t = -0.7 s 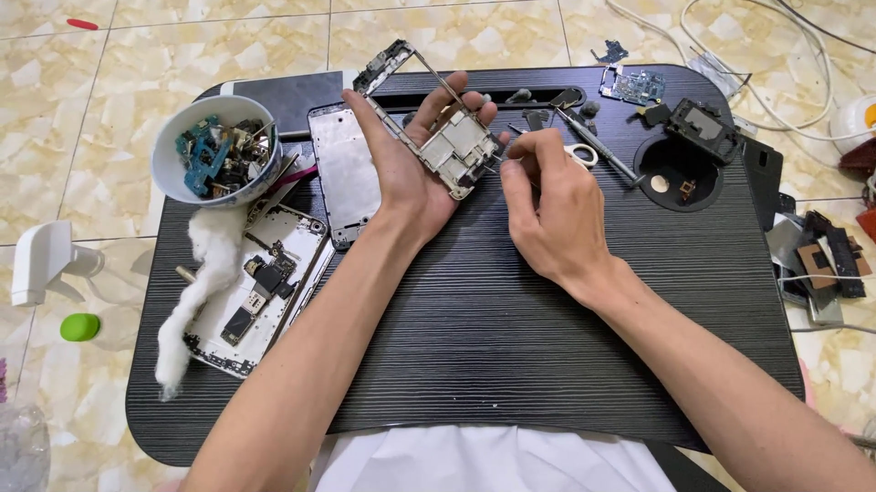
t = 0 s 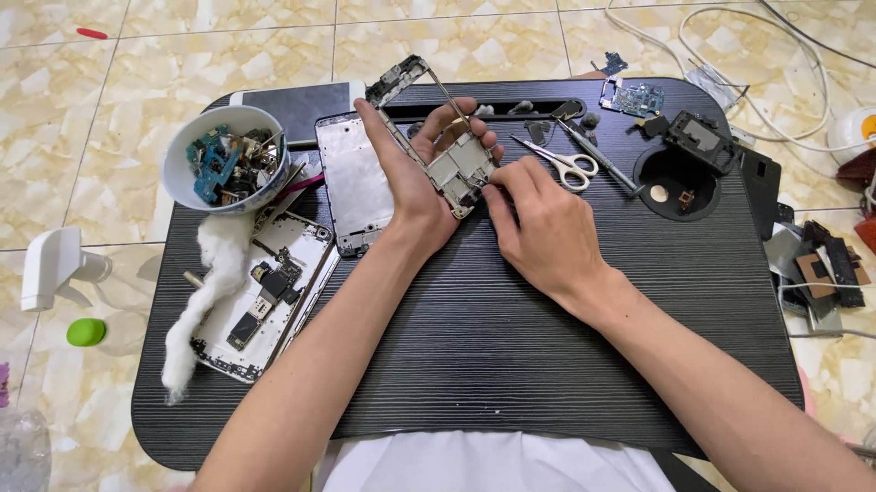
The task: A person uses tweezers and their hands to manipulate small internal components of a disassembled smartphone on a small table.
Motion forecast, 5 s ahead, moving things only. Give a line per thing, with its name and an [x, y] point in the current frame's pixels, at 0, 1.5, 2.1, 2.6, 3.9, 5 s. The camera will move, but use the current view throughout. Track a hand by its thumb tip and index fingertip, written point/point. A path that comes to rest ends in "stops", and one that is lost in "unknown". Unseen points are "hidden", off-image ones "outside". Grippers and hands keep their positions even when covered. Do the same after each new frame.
small metal tweezers: [483, 184] [469, 182] stops
right hand: [493, 192]/[495, 183] [489, 195]/[478, 184] [487, 192]/[469, 197] [485, 194]/[475, 185] stops

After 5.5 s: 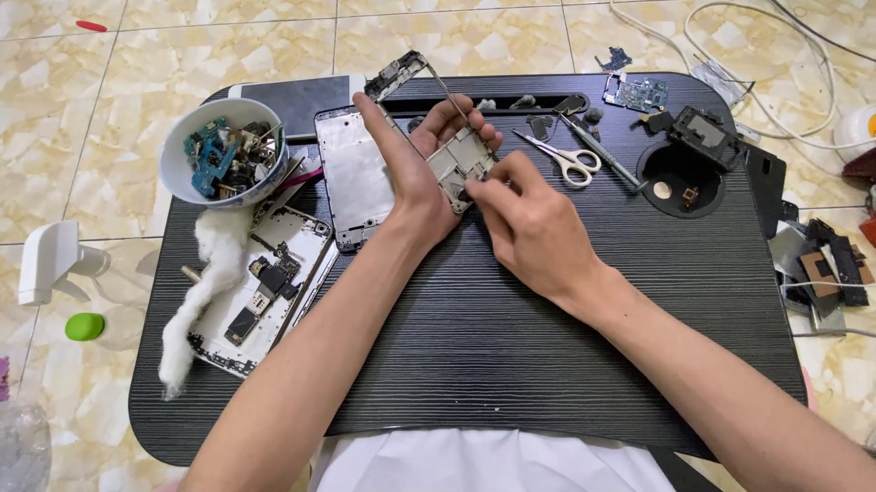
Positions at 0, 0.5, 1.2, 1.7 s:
metal smartphone mid-frame: [435, 134] [436, 137] [464, 149] [469, 157]
small metal tweezers: [464, 178] [478, 166] [501, 148] [509, 144]
left hand: [351, 105]/[464, 108] [357, 100]/[475, 98] [394, 101]/[475, 90] [416, 99]/[474, 113]
right hand: [481, 202]/[469, 188] [501, 187]/[489, 162] [515, 171]/[514, 158] [521, 168]/[524, 143]

